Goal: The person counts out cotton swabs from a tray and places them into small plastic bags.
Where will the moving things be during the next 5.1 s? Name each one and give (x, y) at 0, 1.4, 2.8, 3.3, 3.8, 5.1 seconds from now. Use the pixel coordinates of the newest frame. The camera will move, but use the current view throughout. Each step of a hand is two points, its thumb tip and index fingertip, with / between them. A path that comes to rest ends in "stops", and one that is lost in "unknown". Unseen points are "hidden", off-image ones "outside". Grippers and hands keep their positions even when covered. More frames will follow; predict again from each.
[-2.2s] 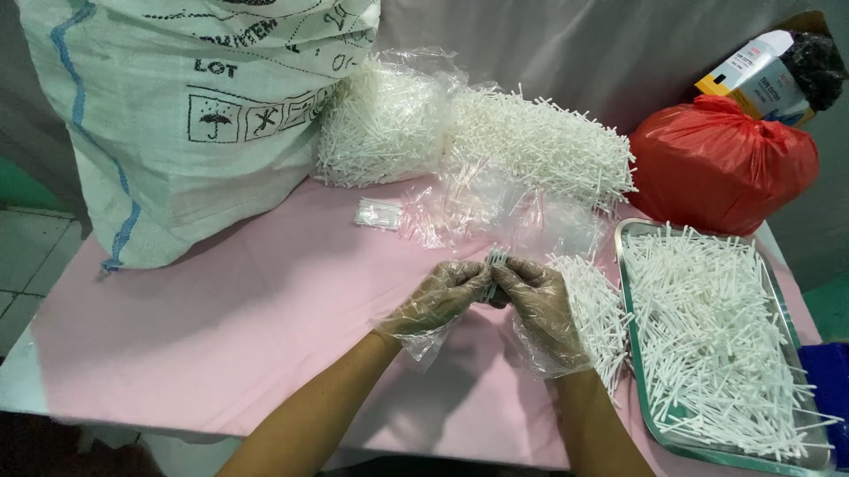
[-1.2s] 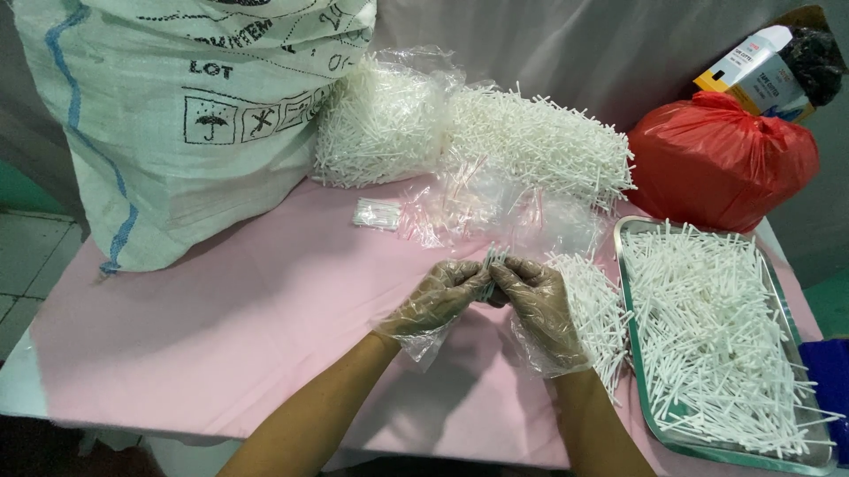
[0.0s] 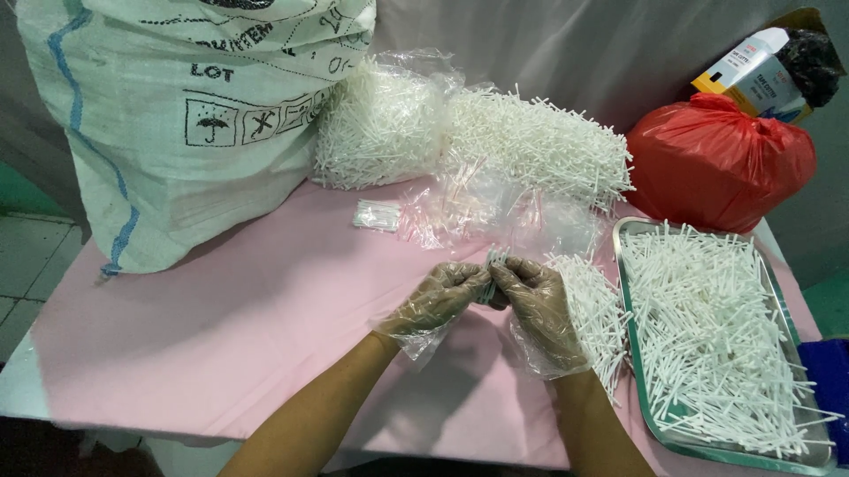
small bunch of white cotton swabs: (494, 273) (491, 278) (452, 297) stops
left hand: (487, 290)/(484, 296) (489, 279)/(501, 286) (407, 342)/(416, 324) (453, 278)/(469, 252) (464, 288)/(453, 261) (511, 313)/(525, 298)
right hand: (488, 262)/(484, 264) (553, 253)/(560, 273) (458, 297)/(464, 302) (545, 259)/(552, 259) (551, 351)/(567, 285) (582, 336)/(595, 335)

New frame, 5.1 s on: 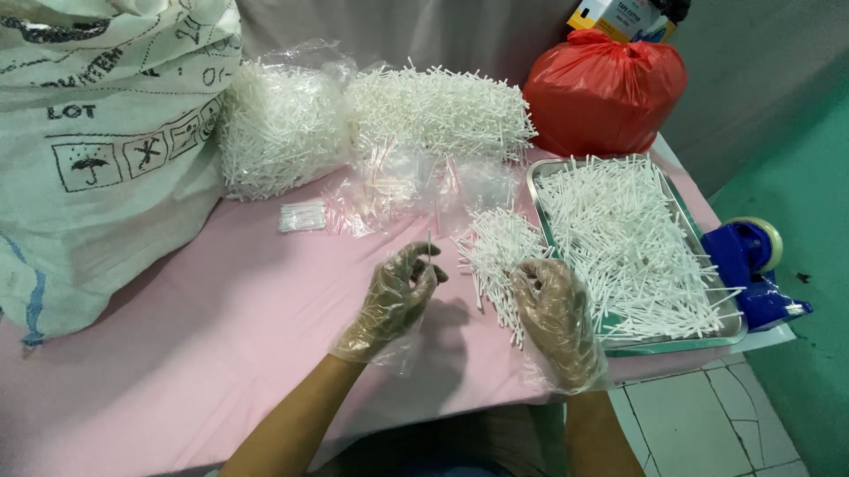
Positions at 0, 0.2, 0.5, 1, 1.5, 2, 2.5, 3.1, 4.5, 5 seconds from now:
small bunch of white cotton swabs: (430, 258) (430, 247) (443, 237) (444, 247) (449, 251) (464, 252) (490, 266) (459, 260) stops
left hand: (433, 268)/(444, 251) (429, 245)/(440, 242) (446, 242)/(457, 241) (449, 255)/(457, 256) (452, 259)/(460, 263) (465, 256)/(474, 251) (481, 261)/(488, 261) (454, 251)/(466, 251) (458, 271)/(465, 260) (435, 275)/(465, 260)
right hand: (502, 272)/(514, 268) (493, 272)/(512, 262) (479, 262)/(507, 249) (504, 251)/(519, 246) (519, 240)/(526, 250) (542, 234)/(543, 232) (511, 253)/(512, 242) (491, 277)/(487, 262) (500, 250)/(501, 251) (457, 277)/(460, 266)

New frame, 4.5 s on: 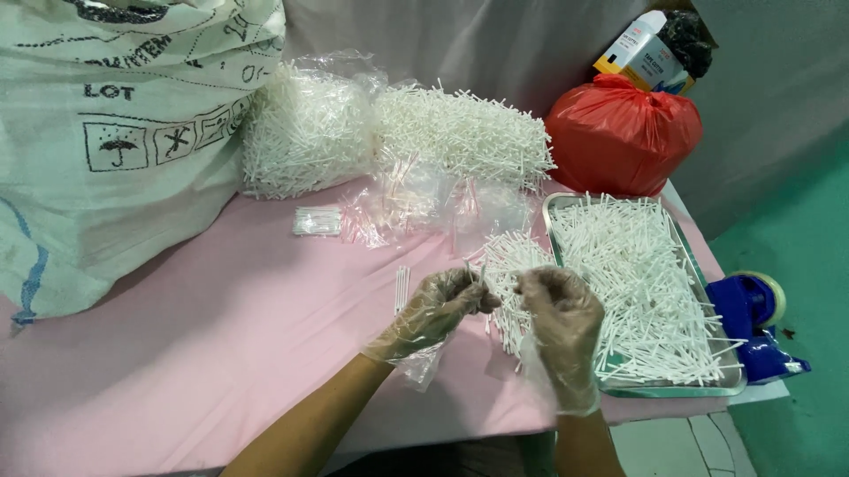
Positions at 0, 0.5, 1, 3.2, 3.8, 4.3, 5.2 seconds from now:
small bunch of white cotton swabs: (478, 280) (473, 277) (474, 278) (478, 279) (452, 260) (445, 255) (469, 274)
left hand: (472, 293)/(480, 283) (442, 293)/(475, 282) (474, 279)/(478, 278) (474, 306)/(481, 282) (458, 260)/(458, 255) (447, 247)/(450, 248) (466, 268)/(471, 267)
right hand: (524, 279)/(524, 279) (475, 300)/(479, 289) (478, 311)/(488, 292) (477, 303)/(475, 300) (492, 274)/(505, 275) (495, 270)/(504, 274) (478, 263)/(481, 268)

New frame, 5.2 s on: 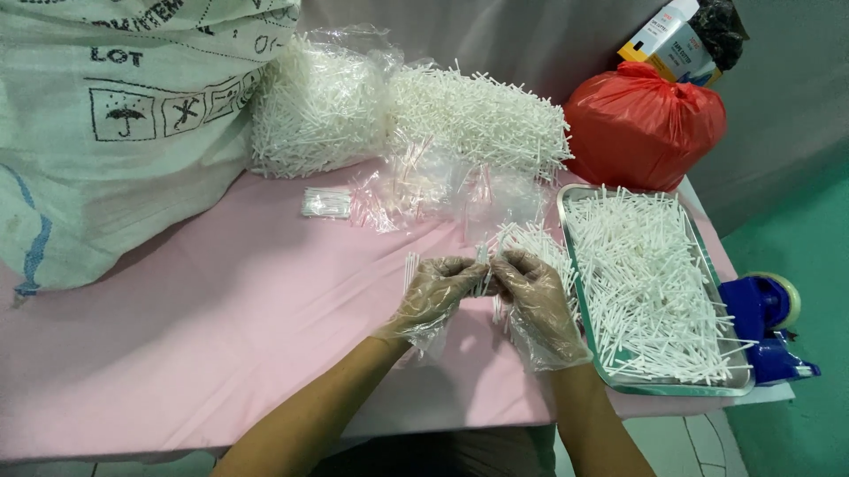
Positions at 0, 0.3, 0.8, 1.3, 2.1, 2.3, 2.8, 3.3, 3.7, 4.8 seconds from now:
small bunch of white cotton swabs: (482, 270) (483, 272) (486, 273) (486, 275) (481, 271) (483, 272) (478, 275) (477, 280) (476, 278) (414, 264)
left hand: (478, 264)/(483, 262) (480, 266)/(484, 264) (482, 267)/(484, 263) (483, 268)/(484, 264) (488, 272)/(487, 265) (489, 272)/(488, 265) (491, 276)/(488, 268) (491, 276)/(487, 266) (483, 271)/(481, 263) (428, 261)/(423, 265)
right hand: (492, 259)/(494, 265) (486, 257)/(489, 264) (494, 250)/(498, 259) (488, 255)/(493, 259) (486, 257)/(489, 262) (485, 257)/(489, 261) (493, 254)/(493, 266) (513, 246)/(513, 230) (496, 248)/(489, 236) (438, 256)/(440, 268)

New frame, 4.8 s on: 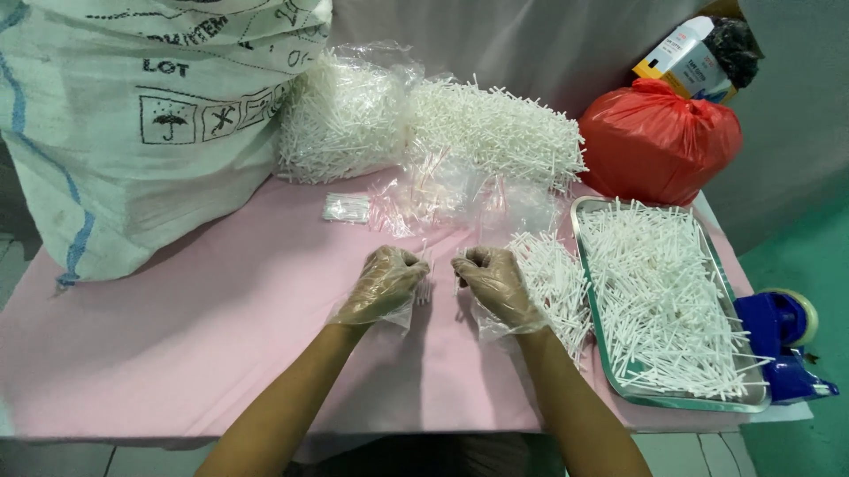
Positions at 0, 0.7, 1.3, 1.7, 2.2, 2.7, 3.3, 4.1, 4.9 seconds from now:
left hand: (440, 267)/(435, 270) (426, 271)/(410, 280) (456, 275)/(448, 267) (452, 278)/(456, 276) (479, 272)/(476, 267) (516, 269)/(518, 262) (504, 263)/(501, 253) (500, 256)/(494, 252) (514, 272)/(517, 266)
right hand: (451, 262)/(452, 274) (435, 290)/(435, 291) (513, 278)/(524, 270) (555, 259)/(549, 254) (534, 263)/(541, 272) (511, 266)/(510, 270) (508, 258)/(513, 249) (512, 283)/(512, 288) (501, 300)/(521, 296)

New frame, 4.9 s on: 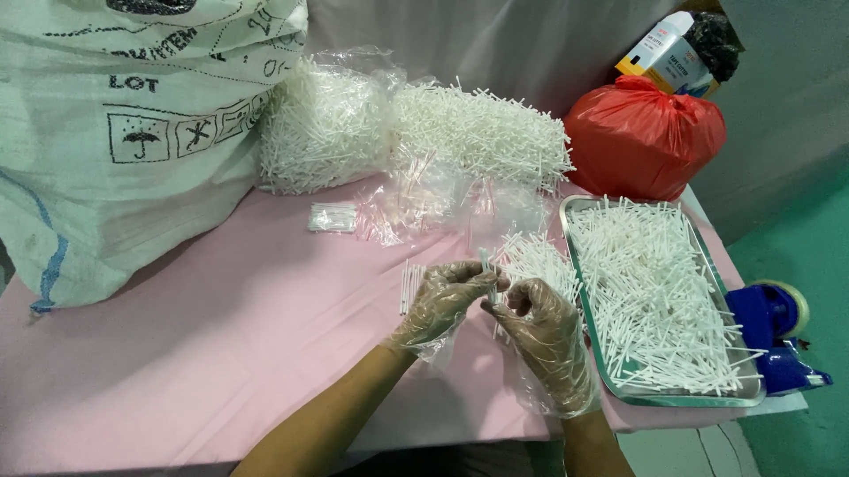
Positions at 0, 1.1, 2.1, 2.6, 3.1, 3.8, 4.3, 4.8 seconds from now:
small bunch of white cotton swabs: (490, 280) (494, 286) (475, 271) stops
left hand: (498, 278)/(502, 271) (497, 285)/(499, 278) (486, 279)/(488, 265) (471, 294)/(485, 276) (483, 304)/(488, 273) (428, 287)/(424, 286) (434, 279)/(426, 279) (462, 265)/(459, 272)
right hand: (486, 307)/(506, 302) (522, 266)/(518, 268) (563, 281)/(552, 269) (530, 275)/(539, 280) (540, 278)/(542, 282) (532, 269)/(527, 272) (498, 274)/(502, 281) (466, 268)/(472, 279)

